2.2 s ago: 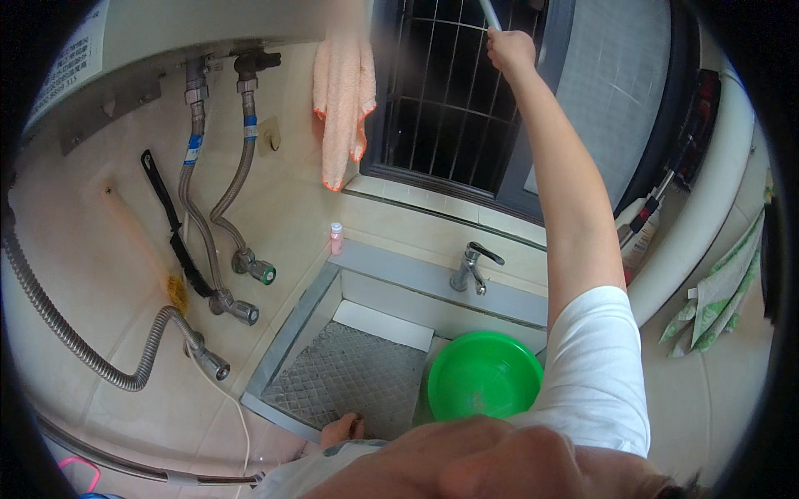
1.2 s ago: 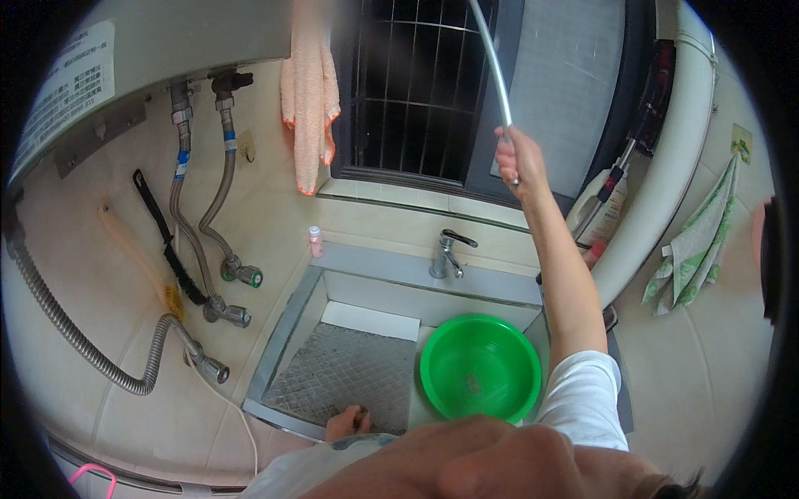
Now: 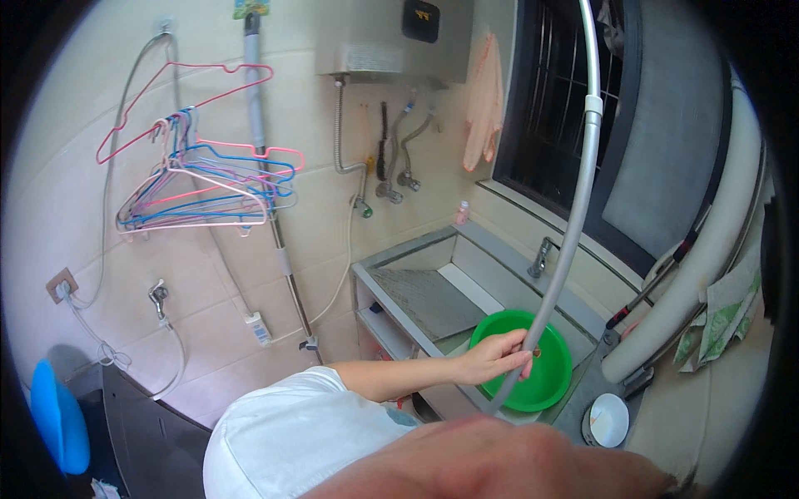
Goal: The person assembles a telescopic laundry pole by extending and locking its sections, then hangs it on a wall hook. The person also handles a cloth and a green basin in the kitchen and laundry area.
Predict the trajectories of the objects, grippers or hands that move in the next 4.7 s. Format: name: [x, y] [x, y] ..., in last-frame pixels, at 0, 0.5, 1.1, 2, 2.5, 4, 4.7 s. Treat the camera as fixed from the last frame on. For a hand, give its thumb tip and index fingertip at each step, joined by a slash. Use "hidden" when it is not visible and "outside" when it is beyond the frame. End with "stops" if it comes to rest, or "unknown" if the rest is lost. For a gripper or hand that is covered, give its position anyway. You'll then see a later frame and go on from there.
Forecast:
silver telescopic laundry pole: [589, 150] [411, 88] [234, 86] [215, 51] [277, 114] [541, 179] [589, 111]
left hand: [530, 356]/[536, 354] [392, 343]/[400, 340] [259, 249]/[275, 243] [226, 170]/[240, 178] [283, 279]/[286, 274] [537, 242]/[538, 226] [493, 229]/[495, 216]
right hand: [468, 423]/[467, 427] [388, 395]/[393, 397] [316, 337]/[324, 340] [291, 288]/[296, 296] [319, 345]/[329, 355] [510, 268]/[501, 276] [588, 145]/[583, 154]

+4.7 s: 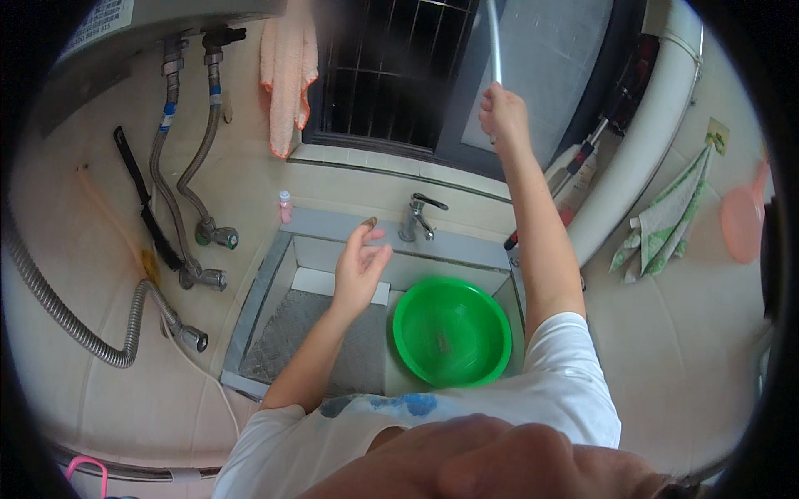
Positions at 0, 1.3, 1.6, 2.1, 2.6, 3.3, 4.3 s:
silver telescopic laundry pole: [494, 37] [488, 0] [467, 31] [467, 106] [530, 173] [594, 218] hidden
left hand: [386, 248]/[373, 223] [364, 263]/[356, 243] [368, 267]/[360, 247] [414, 245]/[409, 220] [534, 313]/[536, 298] [545, 471]/[544, 459] unknown
right hand: [493, 83]/[483, 96] [488, 23]/[480, 36] [470, 79]/[462, 94] [468, 254]/[459, 271] [494, 393]/[493, 398] [486, 476]/[492, 481] outside

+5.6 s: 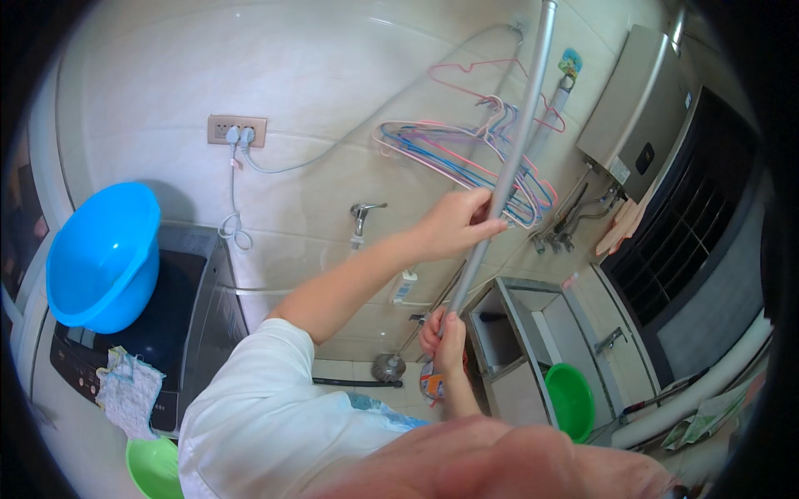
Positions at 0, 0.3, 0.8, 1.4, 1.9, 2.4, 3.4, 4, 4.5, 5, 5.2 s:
silver telescopic laundry pole: [526, 119] [518, 162] [639, 313] [654, 321] [662, 288] [649, 325] [631, 409] [616, 439] stops
dark-framed frosted sliding window panel: [712, 299] [712, 299] [712, 299] [712, 299] [712, 299] [712, 299] [712, 299] [674, 350] [651, 317] [639, 298] [651, 300]
left hand: [501, 227]/[491, 220] [489, 300]/[478, 293] [559, 387]/[558, 377] [586, 377]/[591, 370] [584, 342]/[586, 340] [630, 321]/[632, 324] [629, 357]/[632, 356] [652, 337]/[654, 336] [630, 296]/[636, 294] [615, 270]/[618, 265] [635, 296]/[638, 291]
right hand: [451, 310]/[437, 330] [431, 351]/[432, 365] [484, 403]/[478, 416] [585, 394]/[576, 401] [628, 325]/[622, 332] [572, 387]/[566, 394] [572, 438]/[566, 443] [545, 456]/[541, 461] [545, 463]/[540, 468] [550, 457]/[546, 461] [551, 453]/[547, 457]

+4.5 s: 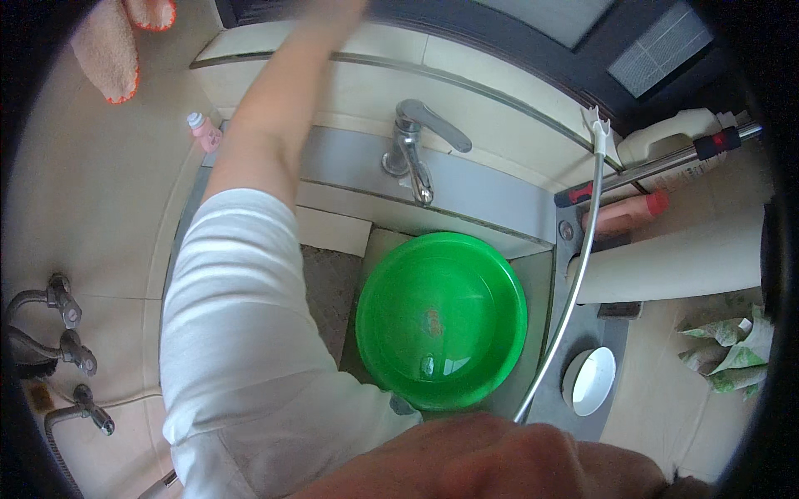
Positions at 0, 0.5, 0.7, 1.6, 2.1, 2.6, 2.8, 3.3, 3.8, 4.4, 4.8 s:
silver telescopic laundry pole: [584, 256] [588, 263] [582, 271] [568, 274] [565, 266] [569, 250] [640, 287] [681, 337] [683, 309] [671, 314] [662, 290]
dark-framed frosted sliding window panel: [499, 12] outside hidden hidden hidden hidden hidden hidden hidden hidden hidden
dark-framed frosted sliding window panel: [662, 50] [662, 50] [662, 50] [662, 50] [662, 50] [662, 50] [662, 50] [662, 50] [662, 50] [635, 17] outside
left hand: outside outside outside [527, 36]/[525, 7] [527, 36]/[529, 6] [575, 321]/[578, 297] [645, 319]/[646, 296] [747, 244]/[736, 248] [735, 207]/[724, 223] [737, 199]/[722, 206] [724, 142]/[707, 161]
right hand: [492, 433]/[492, 445] [492, 433]/[490, 443] [488, 433]/[487, 444] [475, 440]/[475, 448] [471, 442]/[473, 446] [481, 421]/[480, 427] [507, 424]/[511, 413] [524, 435]/[512, 438] [569, 417]/[545, 423] [545, 424]/[521, 435] [504, 432]/[485, 440]

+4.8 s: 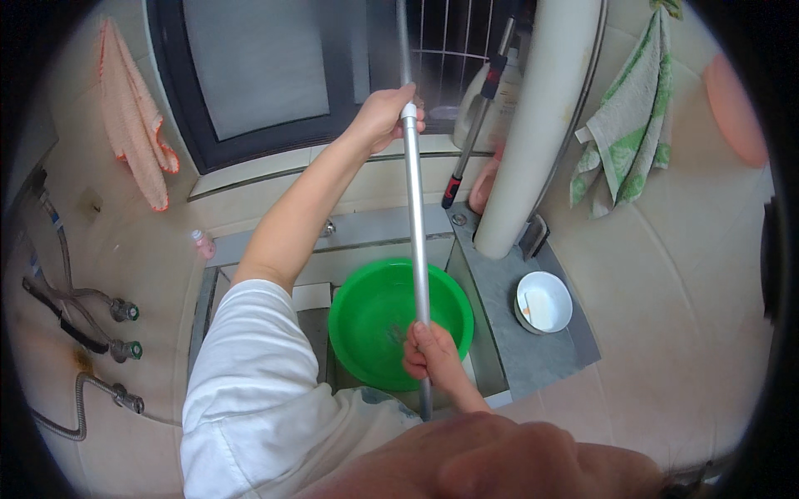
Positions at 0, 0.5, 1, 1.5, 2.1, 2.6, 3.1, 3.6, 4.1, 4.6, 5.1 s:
silver telescopic laundry pole: [413, 168] [386, 157] [437, 127] [514, 32] outside outside outside outside outside [508, 49] [538, 167]
dark-framed frosted sliding window panel: [375, 50] [355, 40] hidden hidden hidden hidden hidden hidden hidden hidden hidden
left hand: [413, 85]/[418, 102] [379, 80]/[387, 98] [421, 41]/[433, 58] [377, 315]/[380, 308] [317, 406]/[310, 399] [319, 407]/[311, 402] [321, 407]/[311, 404] [319, 406]/[312, 404] [314, 402]/[306, 403] [316, 402]/[310, 402] [425, 383]/[425, 359]
right hand: [419, 322]/[419, 344] [405, 319]/[404, 336] [452, 396]/[453, 407] [527, 163]/[514, 177] [476, 14]/[473, 32] outside outside outside [487, 70]/[475, 86] [504, 212]/[494, 234] [479, 422]/[476, 429]

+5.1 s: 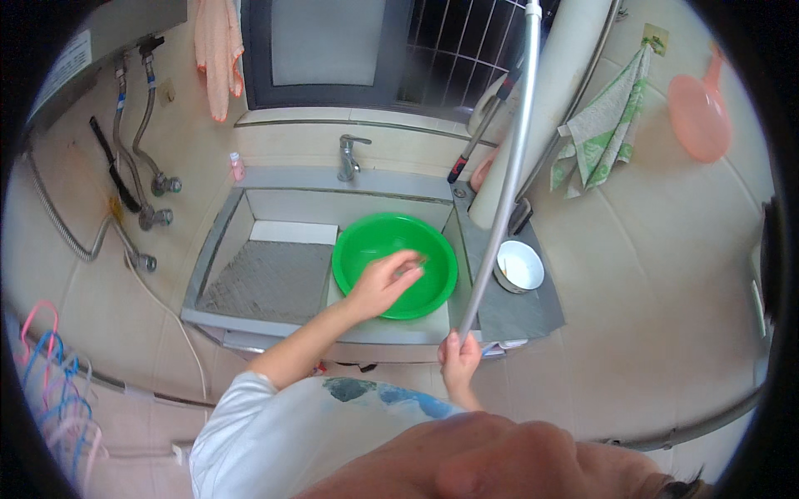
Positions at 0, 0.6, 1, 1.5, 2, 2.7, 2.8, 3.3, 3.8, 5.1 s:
silver telescopic laundry pole: [521, 137] [461, 245] [477, 250] [399, 398] [272, 327] [223, 323] [198, 326] [93, 432] hidden hidden
khaki garment on a blue hanger: hidden [369, 46] [384, 134] [202, 172] [131, 469] hidden hidden hidden hidden hidden
left hand: [416, 274]/[419, 259] [500, 321]/[495, 302] [444, 427]/[438, 413] unknown
right hand: [453, 333]/[450, 343] [435, 426]/[440, 420] [422, 415]/[421, 417] [405, 449]/[411, 453] [398, 449]/[407, 451] [372, 454]/[384, 458] [366, 460]/[379, 463] outside outside unknown

